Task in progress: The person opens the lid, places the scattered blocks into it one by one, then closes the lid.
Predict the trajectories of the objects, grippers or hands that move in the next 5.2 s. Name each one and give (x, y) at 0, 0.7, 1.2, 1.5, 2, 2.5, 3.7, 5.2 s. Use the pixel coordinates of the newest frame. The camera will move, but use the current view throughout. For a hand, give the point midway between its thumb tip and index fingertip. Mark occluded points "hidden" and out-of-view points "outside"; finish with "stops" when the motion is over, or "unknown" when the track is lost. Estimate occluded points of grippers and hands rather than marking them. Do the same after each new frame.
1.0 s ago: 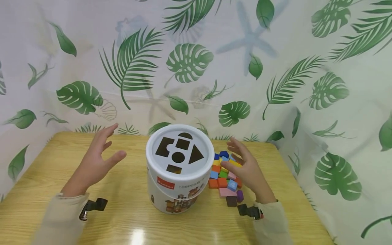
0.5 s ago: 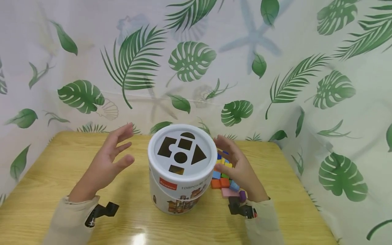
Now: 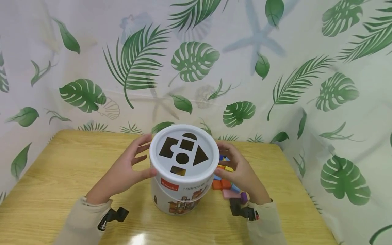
white toy bucket: (181, 183) (182, 183) (176, 183) (172, 179) (155, 170) (125, 163) (111, 166) (111, 166)
white shape-sorter lid: (184, 152) (184, 152) (177, 151) (172, 149) (155, 144) (121, 135) (106, 134) (107, 135)
left hand: (165, 149) (167, 151) (160, 150) (156, 149) (139, 145) (107, 139) (93, 136) (105, 145)
right hand: (218, 153) (217, 154) (211, 154) (208, 155) (192, 149) (163, 140) (147, 141) (141, 151)

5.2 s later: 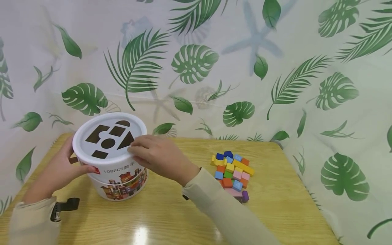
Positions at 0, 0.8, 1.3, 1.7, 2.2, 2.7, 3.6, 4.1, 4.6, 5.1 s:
white shape-sorter lid: (110, 137) (110, 137) (109, 136) (110, 134) (110, 135) (111, 134) (112, 127) (140, 124) (158, 126) (174, 126)
left hand: (108, 147) (104, 144) (107, 144) (107, 141) (106, 138) stops
right hand: (143, 152) (142, 153) (141, 150) (140, 148) (140, 152) (142, 150) (145, 146) (167, 144) (182, 145) (194, 144)

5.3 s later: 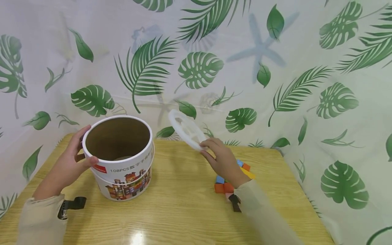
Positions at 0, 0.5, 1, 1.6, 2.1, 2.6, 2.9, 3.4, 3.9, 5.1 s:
white shape-sorter lid: (189, 131) (217, 136) (249, 138) (271, 154) (274, 163) stops
right hand: (206, 147) (229, 151) (259, 150) (281, 158) (284, 173) (282, 168) (267, 158) (247, 157) (240, 169) (240, 174)

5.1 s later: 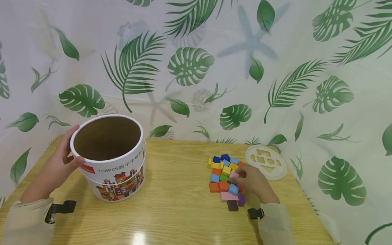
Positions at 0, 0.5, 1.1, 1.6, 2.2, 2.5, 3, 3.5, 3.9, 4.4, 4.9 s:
pink cube block: (233, 176) (235, 170) (232, 157) (228, 156) (223, 157) (222, 157) (220, 155) (194, 145) (158, 134) (128, 126) (104, 133)
right hand: (236, 172) (238, 166) (237, 155) (233, 155) (229, 156) (228, 156) (226, 155) (202, 145) (172, 135) (143, 128) (119, 133)

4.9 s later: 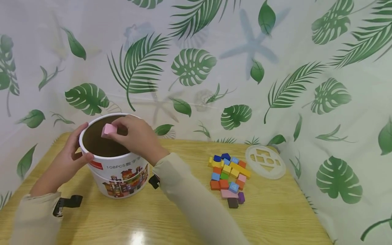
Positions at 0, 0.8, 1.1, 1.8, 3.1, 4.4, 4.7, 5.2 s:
pink cube block: (110, 131) (109, 144) (113, 155) hidden hidden hidden hidden hidden
light blue cube block: (233, 187) (233, 187) (233, 187) (233, 187) hidden (235, 186) (235, 180) (230, 165)
right hand: (124, 131) (124, 143) (124, 142) (124, 137) (175, 141) (239, 184) (239, 177) (235, 164)

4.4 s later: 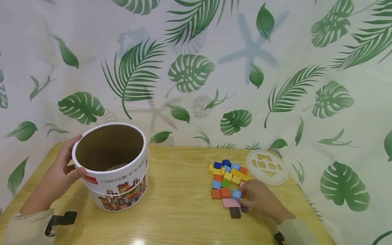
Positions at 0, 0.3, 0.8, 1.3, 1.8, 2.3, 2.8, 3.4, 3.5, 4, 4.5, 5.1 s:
light blue cube block: (236, 194) (236, 188) (230, 172) (209, 156) (168, 140) (118, 126) (105, 139) (111, 162) hidden hidden hidden hidden
right hand: (241, 191) (240, 184) (236, 170) (216, 154) (181, 140) (136, 129) (124, 138) (124, 143) (124, 142) (123, 142) (127, 136) (178, 136)

